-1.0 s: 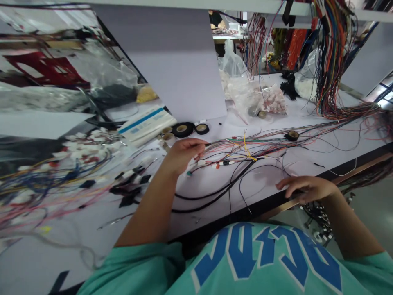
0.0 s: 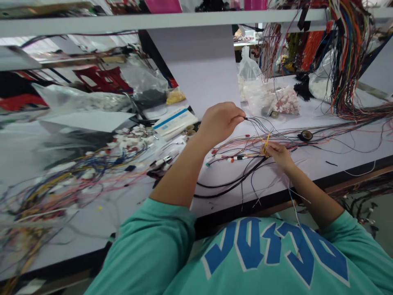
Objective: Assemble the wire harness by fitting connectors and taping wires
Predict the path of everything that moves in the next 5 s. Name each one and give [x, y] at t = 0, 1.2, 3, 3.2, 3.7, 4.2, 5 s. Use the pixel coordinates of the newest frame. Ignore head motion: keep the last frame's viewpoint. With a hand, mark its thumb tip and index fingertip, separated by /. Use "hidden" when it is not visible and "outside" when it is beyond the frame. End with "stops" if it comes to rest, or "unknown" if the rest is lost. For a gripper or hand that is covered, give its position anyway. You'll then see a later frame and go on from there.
multicolored wire bundle with white connector: [267, 128] [257, 133] [256, 152] [256, 155] [253, 153] [252, 149] [251, 146]
left hand: [240, 118]/[245, 120] [224, 123]/[229, 127] [226, 164]/[227, 166] [226, 170]/[225, 173] [223, 165]/[218, 171] [220, 161]/[221, 167] [220, 161]/[221, 166]
right hand: [264, 146]/[262, 152] [266, 165]/[260, 156] [266, 148]/[263, 142] [283, 141]/[277, 138] [305, 129]/[303, 132] [318, 115]/[307, 123] [299, 146]/[296, 148]

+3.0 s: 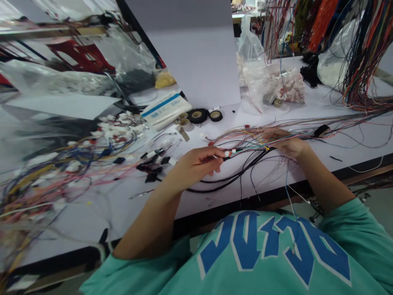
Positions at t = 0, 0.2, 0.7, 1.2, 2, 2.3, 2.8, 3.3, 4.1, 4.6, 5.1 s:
multicolored wire bundle with white connector: [258, 146] [257, 150] [254, 146] [252, 141] [251, 138] [251, 138] [251, 138] [251, 139] [252, 140] [255, 141] [254, 145]
left hand: [224, 161]/[225, 162] [223, 167]/[222, 169] [220, 160]/[215, 165] [217, 156]/[218, 161] [217, 156]/[218, 160] [216, 156]/[218, 160] [217, 156]/[219, 160] [216, 157]/[219, 160] [219, 158]/[221, 160] [222, 157]/[220, 157] [216, 153]/[213, 152]
right hand: [268, 142]/[264, 135] [287, 134]/[281, 131] [311, 120]/[309, 124] [326, 106]/[313, 113] [302, 139]/[299, 142] [295, 140]/[291, 142] [292, 140]/[289, 142] [293, 141]/[291, 145] [290, 146]/[289, 147] [295, 161]/[296, 162] [362, 115]/[368, 132]

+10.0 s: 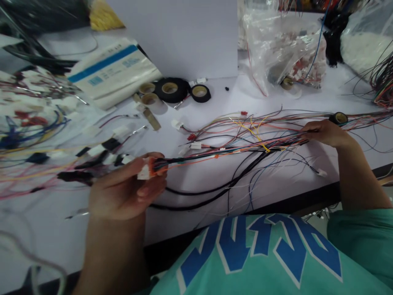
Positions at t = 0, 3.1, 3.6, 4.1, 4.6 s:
multicolored wire bundle with white connector: [224, 152] [235, 183] [236, 182] [239, 180] [241, 178]
right hand: [298, 138]/[298, 138] [316, 136]/[308, 136] [306, 131]/[303, 132] [306, 130]/[305, 134] [308, 132]/[309, 131]

